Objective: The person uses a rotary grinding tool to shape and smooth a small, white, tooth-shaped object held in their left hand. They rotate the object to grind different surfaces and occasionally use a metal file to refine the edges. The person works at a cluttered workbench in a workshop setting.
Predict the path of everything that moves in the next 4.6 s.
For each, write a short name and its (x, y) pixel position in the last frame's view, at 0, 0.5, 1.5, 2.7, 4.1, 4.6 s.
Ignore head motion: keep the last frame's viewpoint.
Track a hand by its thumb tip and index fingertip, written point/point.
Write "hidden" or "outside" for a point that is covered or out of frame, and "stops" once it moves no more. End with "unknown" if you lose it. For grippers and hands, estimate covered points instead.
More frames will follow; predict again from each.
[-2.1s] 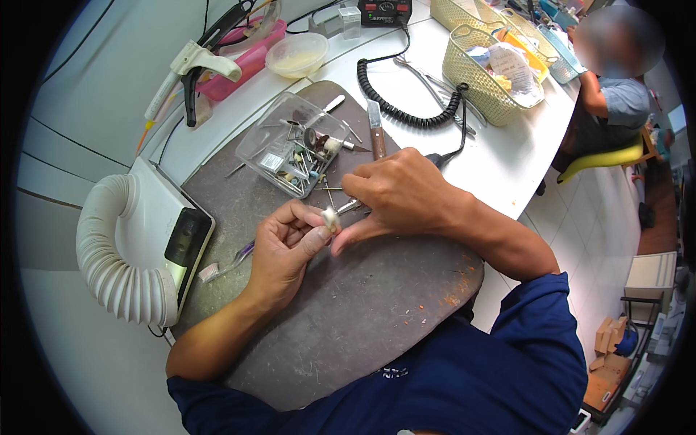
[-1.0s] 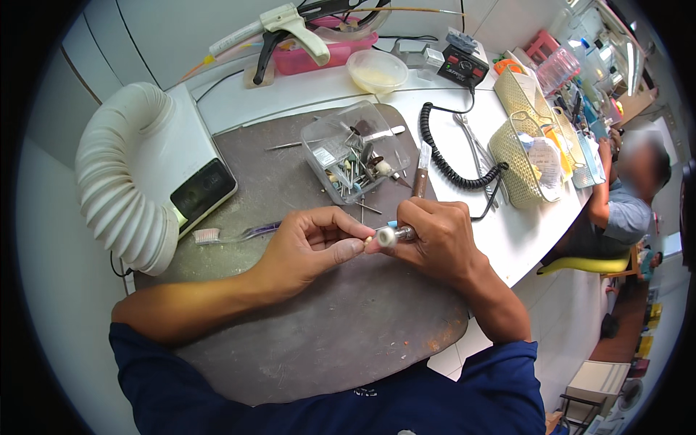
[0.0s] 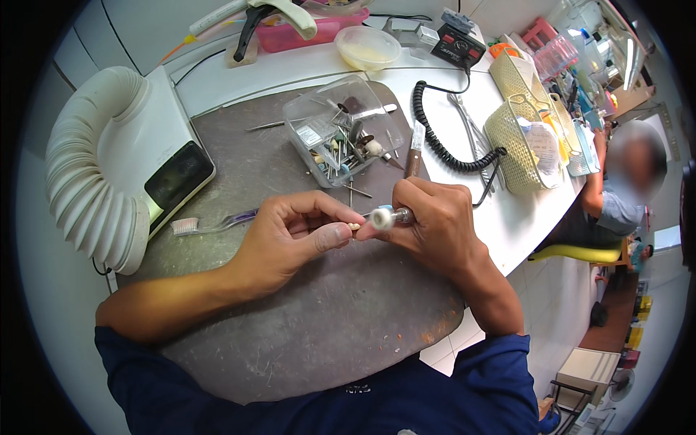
rotary handpiece with white polishing wheel: (402, 215) (405, 216) (366, 219) (392, 209) (383, 221) (385, 218)
small tooth-shaped dental crown: (355, 226) (355, 226) (327, 223) (342, 213) (353, 228) (355, 227)
left hand: (350, 234)/(356, 222) (349, 237)/(349, 215) (327, 230)/(325, 212) (336, 213)/(344, 201) (349, 223)/(344, 220) (347, 223)/(344, 219)
right hand: (365, 231)/(408, 214) (365, 235)/(412, 215) (344, 249)/(389, 216) (361, 238)/(406, 208) (349, 255)/(397, 220) (349, 252)/(399, 218)

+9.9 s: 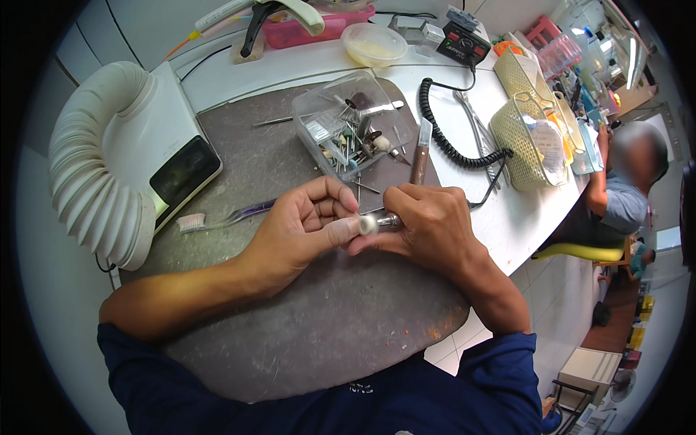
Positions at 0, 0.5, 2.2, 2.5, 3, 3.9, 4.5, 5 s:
rotary handpiece with white polishing wheel: (388, 221) (393, 208) (450, 136) (419, 133) (423, 126) (420, 133) (418, 124) (419, 149)
small tooth-shaped dental crown: (362, 226) (360, 223) hidden (384, 267) (384, 267) (384, 267) (384, 267) (384, 240)
left hand: (358, 228)/(353, 207) (355, 223)/(349, 204) (340, 262)/(360, 256) (403, 354)/(413, 339) outside/(494, 433) outside (376, 234)/(393, 220) (371, 243)/(371, 229)
right hand: (354, 248)/(406, 219) (359, 244)/(412, 214) (430, 144)/(454, 141) (428, 153)/(435, 137) (432, 148)/(436, 138) (429, 150)/(434, 141) (423, 141)/(433, 134) (411, 161)/(431, 159)

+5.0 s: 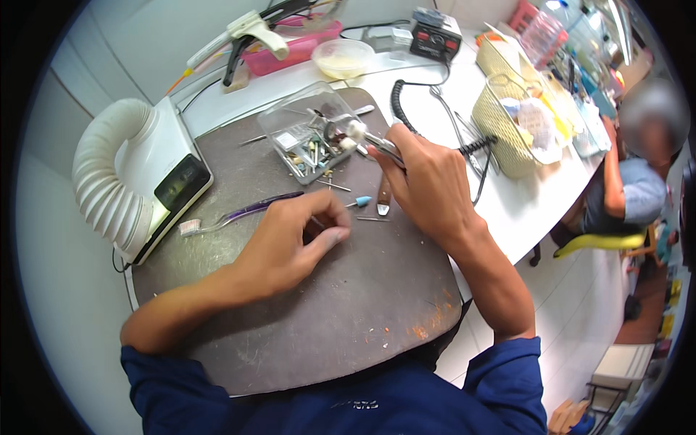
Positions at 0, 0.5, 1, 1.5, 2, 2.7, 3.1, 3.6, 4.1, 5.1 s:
rotary handpiece with white polishing wheel: (384, 146) (391, 188) (382, 204) (383, 198) (383, 196) (359, 200) (349, 200) (357, 187) (366, 195) (373, 197)
small tooth-shaped dental crown: (344, 232) (341, 206) (340, 204) (338, 201) (336, 199) hidden hidden hidden hidden (334, 202)
left hand: (344, 239)/(343, 227) (343, 212)/(346, 203) (338, 205)/(336, 200) (340, 202)/(337, 197) (339, 200)/(336, 195) (328, 202)/(321, 197) (323, 200)/(318, 190) (325, 198)/(318, 187) (333, 196)/(328, 191) (333, 198)/(332, 191)
right hand: (378, 159)/(398, 154) (357, 224)/(405, 193) (349, 233)/(405, 204) (350, 229)/(404, 203) (351, 225)/(404, 202) (338, 225)/(388, 201) (334, 223)/(381, 199) (338, 221)/(387, 196) (342, 219)/(391, 200) (342, 228)/(394, 200)

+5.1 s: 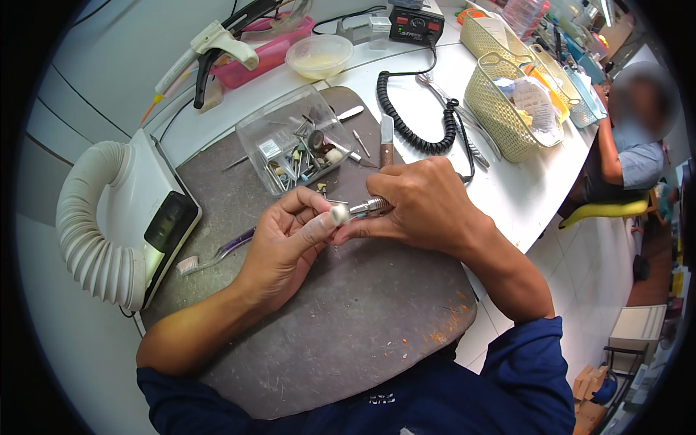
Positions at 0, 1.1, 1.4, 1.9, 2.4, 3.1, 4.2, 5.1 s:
rotary handpiece with white polishing wheel: (373, 206) (371, 200) (371, 203) (373, 212) (381, 199) (391, 195) stops
right hand: (345, 245)/(396, 204) (349, 242)/(400, 203) (346, 247)/(396, 203) (348, 250)/(397, 208) (351, 230)/(404, 201) (358, 229)/(407, 195) (357, 221)/(404, 196) (356, 222)/(404, 195)

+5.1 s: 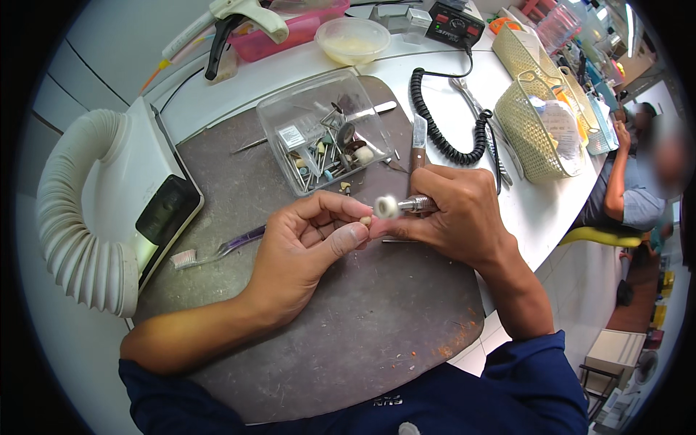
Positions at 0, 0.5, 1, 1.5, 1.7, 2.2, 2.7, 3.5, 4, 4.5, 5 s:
rotary handpiece with white polishing wheel: (416, 203) (417, 202) (418, 203) (410, 209) (411, 213) (407, 208) (409, 216) (406, 214) (405, 209) (404, 208) (409, 217)
left hand: (362, 229)/(365, 213) (357, 226)/(363, 211) (360, 229)/(360, 217) (362, 230)/(358, 221) (364, 228)/(360, 222) (363, 227)/(357, 221) (363, 230)/(355, 223) (364, 230)/(353, 223) (362, 229)/(352, 221) (363, 230)/(352, 223) (365, 228)/(361, 214)

